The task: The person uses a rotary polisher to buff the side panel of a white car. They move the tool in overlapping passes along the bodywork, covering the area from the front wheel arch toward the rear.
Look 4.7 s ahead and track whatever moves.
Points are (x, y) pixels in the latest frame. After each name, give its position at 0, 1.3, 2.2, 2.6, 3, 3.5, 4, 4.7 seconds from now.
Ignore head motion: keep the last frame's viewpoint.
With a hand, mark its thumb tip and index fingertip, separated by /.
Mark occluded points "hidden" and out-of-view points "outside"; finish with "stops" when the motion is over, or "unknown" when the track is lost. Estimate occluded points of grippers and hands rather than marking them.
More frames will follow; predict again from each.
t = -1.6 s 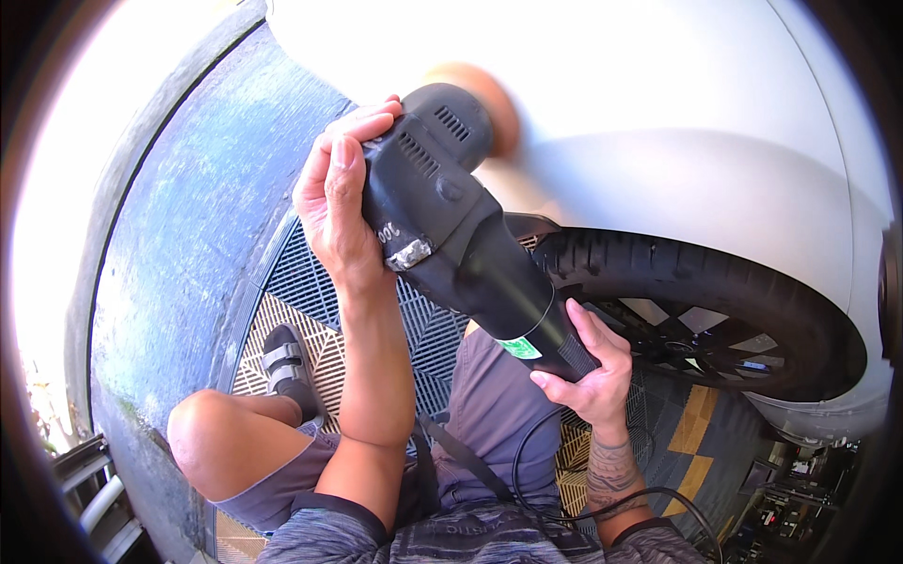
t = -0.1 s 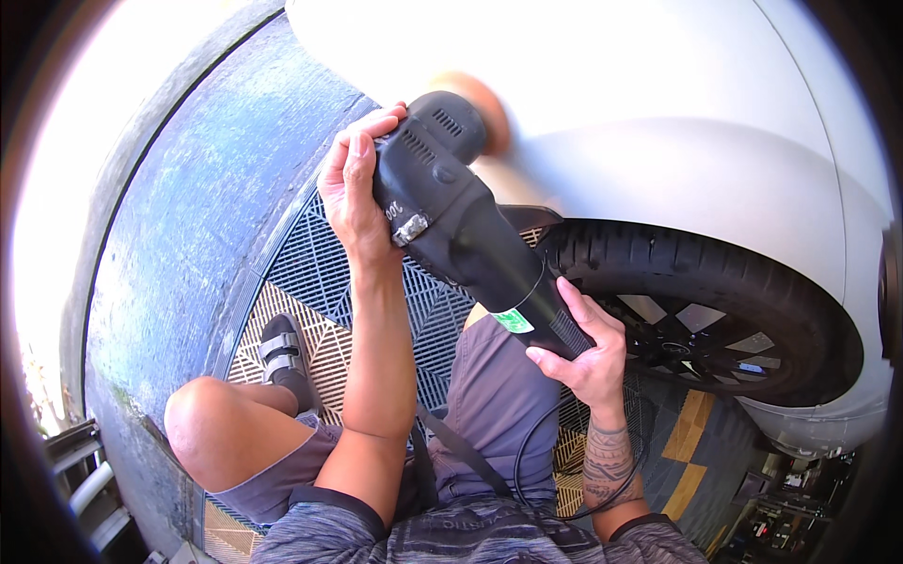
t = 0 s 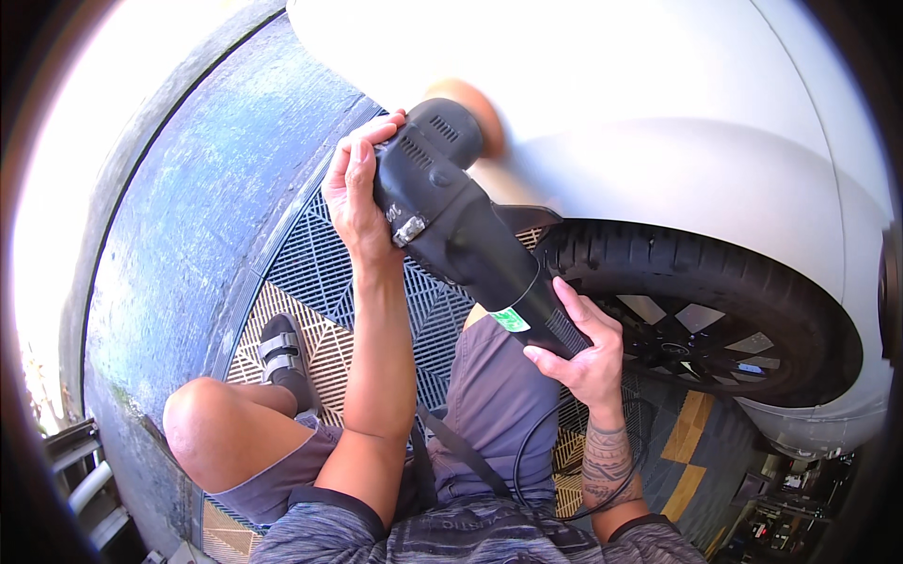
black rotary polisher with orange pad: (460, 228) (521, 259) (524, 256) (518, 256) (524, 254) (483, 260) stops
left hand: (357, 144)/(390, 127) (430, 163)/(464, 147) unknown
right hand: (534, 350)/(555, 275) (558, 403)/(598, 335) (553, 398)/(596, 335) (554, 397)/(596, 332) (554, 395)/(595, 330) (542, 378)/(568, 310) (544, 383)/(573, 317) (537, 378)/(567, 317)

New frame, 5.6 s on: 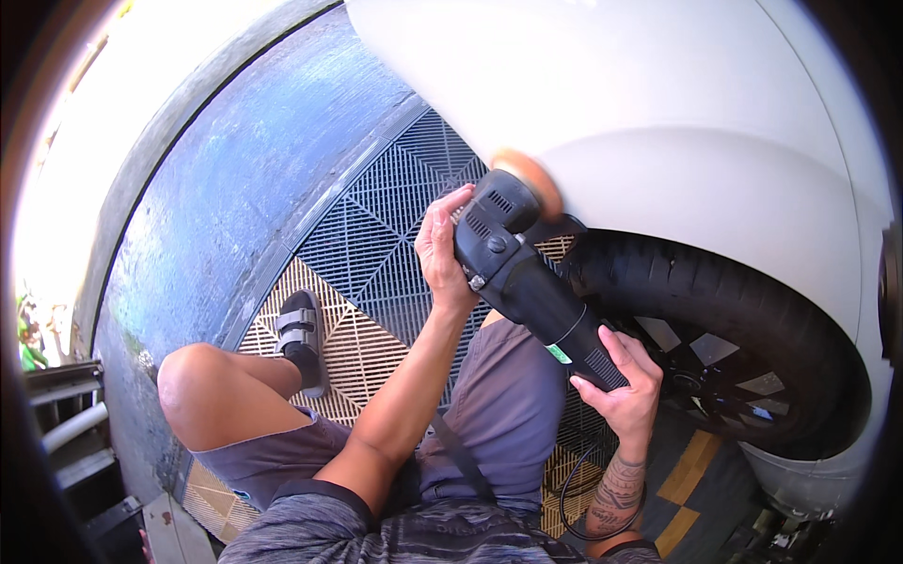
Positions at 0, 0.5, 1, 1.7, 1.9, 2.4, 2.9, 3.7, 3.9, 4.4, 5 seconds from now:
black rotary polisher with orange pad: (525, 279) (524, 271) (509, 246) (486, 220) (485, 216) (432, 148) (330, 53) (371, 109) (390, 130) (433, 173) (463, 190)
left hand: (435, 210)/(466, 189) (444, 204)/(471, 191) (423, 167)/(455, 157) (401, 129)/(439, 119) (397, 131)/(439, 121) (356, 97)/(380, 86) (268, 37)/(289, 19) (284, 49)/(312, 33) (297, 57)/(326, 42) (332, 85)/(359, 64) (356, 82)/(384, 67)
right hand: (580, 380)/(603, 328) (580, 376)/(601, 321) (568, 365)/(591, 305) (547, 346)/(574, 280) (553, 350)/(579, 282) (509, 307)/(529, 215) (382, 146)/(390, 63) (427, 211)/(439, 140) (445, 239)/(462, 169) (482, 278)/(510, 217) (503, 294)/(534, 234)

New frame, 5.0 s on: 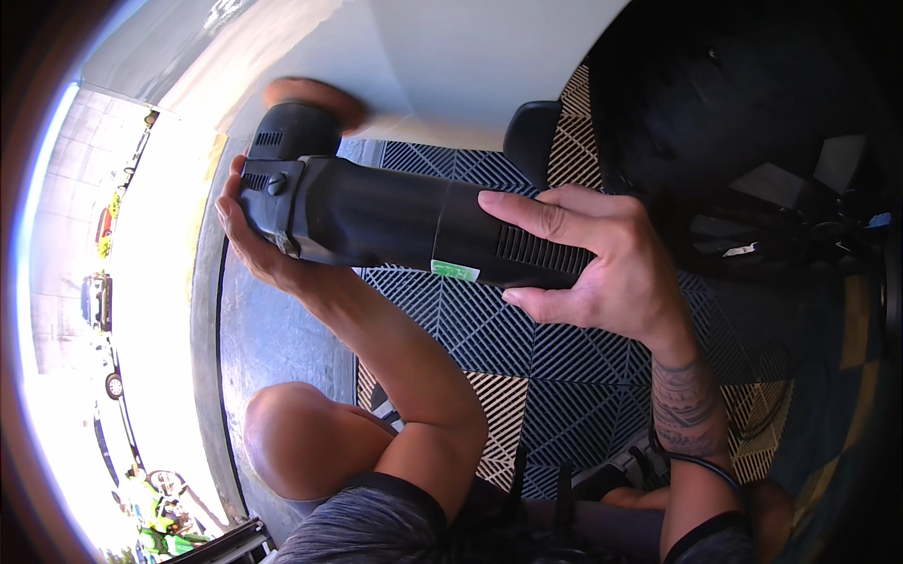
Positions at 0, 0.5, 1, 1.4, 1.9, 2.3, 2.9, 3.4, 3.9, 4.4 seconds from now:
black rotary polisher with orange pad: (374, 211) (370, 213) (356, 223) (338, 226) (325, 224) (318, 222) (303, 220) (295, 216) (321, 212) (347, 213)
left hand: (217, 205)/(234, 170) (218, 209)/(241, 166) (205, 222)/(228, 175) (188, 229)/(204, 180) (182, 229)/(199, 179) (181, 228)/(198, 178) (178, 223)/(197, 176) (179, 220)/(195, 174) (218, 220)/(228, 183) (252, 218)/(261, 177)
right hand: (518, 288)/(485, 195) (515, 288)/(481, 199) (509, 298)/(473, 205) (500, 297)/(456, 203) (507, 297)/(454, 200) (496, 294)/(442, 197) (468, 287)/(408, 190) (471, 285)/(414, 185) (475, 269)/(419, 182) (512, 272)/(444, 177)

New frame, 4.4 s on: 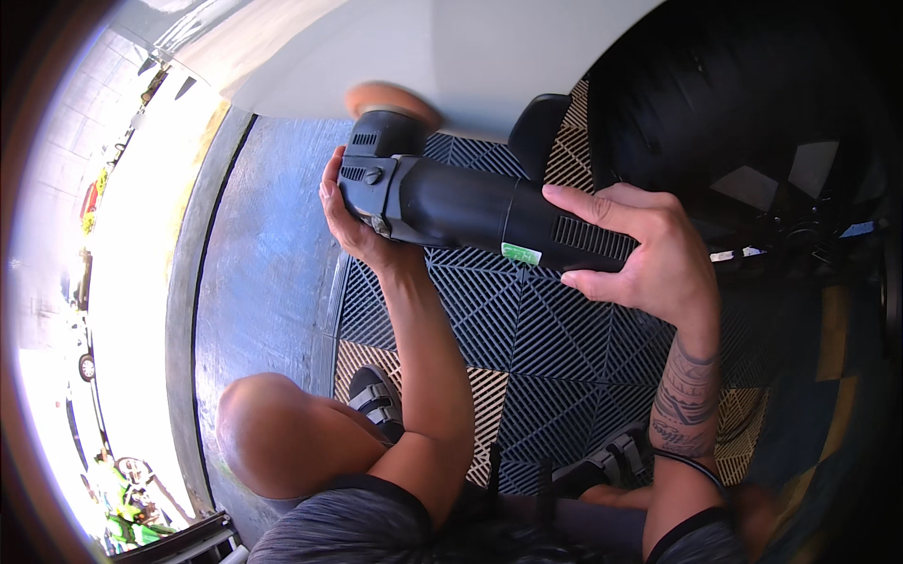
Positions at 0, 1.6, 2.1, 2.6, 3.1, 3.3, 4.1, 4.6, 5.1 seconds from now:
black rotary polisher with orange pad: (446, 202) (517, 219) (498, 215) (479, 209) (466, 205) (460, 204) (439, 201) (426, 198) (420, 196)
left hand: (325, 189)/(339, 149) (450, 170)/(464, 167) (435, 170)/(447, 165) (415, 164)/(434, 159) (409, 162)/(420, 158) (405, 162)/(419, 155) (383, 160)/(398, 155) (365, 159)/(384, 154) (361, 156)/(381, 145)
right hand: (585, 274)/(553, 189) (622, 287)/(591, 211) (595, 283)/(570, 214) (572, 278)/(545, 208) (562, 273)/(532, 203) (556, 271)/(526, 202) (532, 266)/(502, 197) (519, 264)/(489, 194) (511, 256)/(480, 188)

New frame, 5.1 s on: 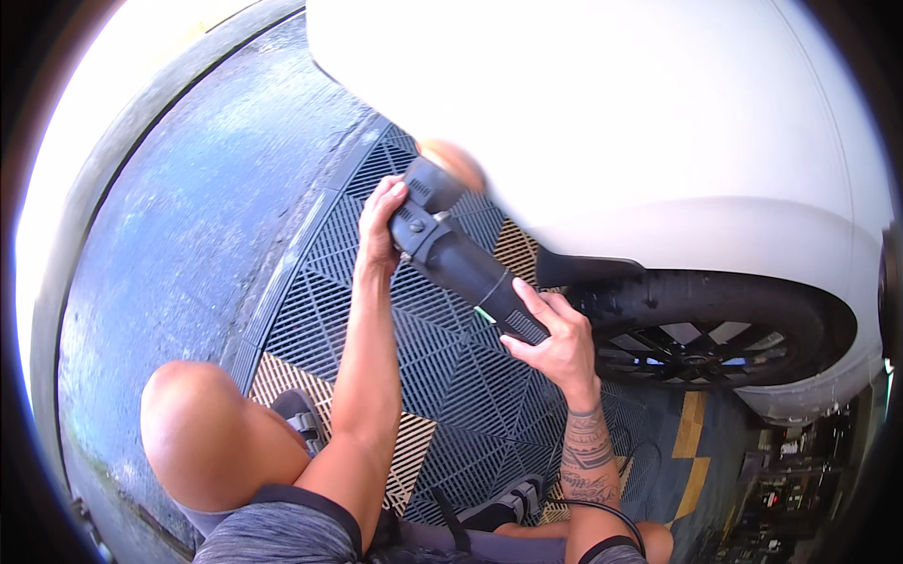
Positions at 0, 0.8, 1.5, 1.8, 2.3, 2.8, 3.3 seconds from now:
black rotary polisher with orange pad: (450, 255) (435, 238) (422, 216) (409, 202) (372, 173) (322, 134) (344, 144)
left hand: (401, 184)/(416, 179) (381, 169)/(402, 163) (366, 154)/(383, 143) (349, 144)/(368, 129) (316, 125)/(326, 109) (260, 83)/(275, 76) (268, 75)/(282, 73)
right hand: (511, 337)/(519, 278) (498, 321)/(502, 258) (483, 300)/(483, 229) (471, 287)/(471, 215) (438, 259)/(444, 187) (385, 229)/(398, 150) (409, 249)/(425, 165)

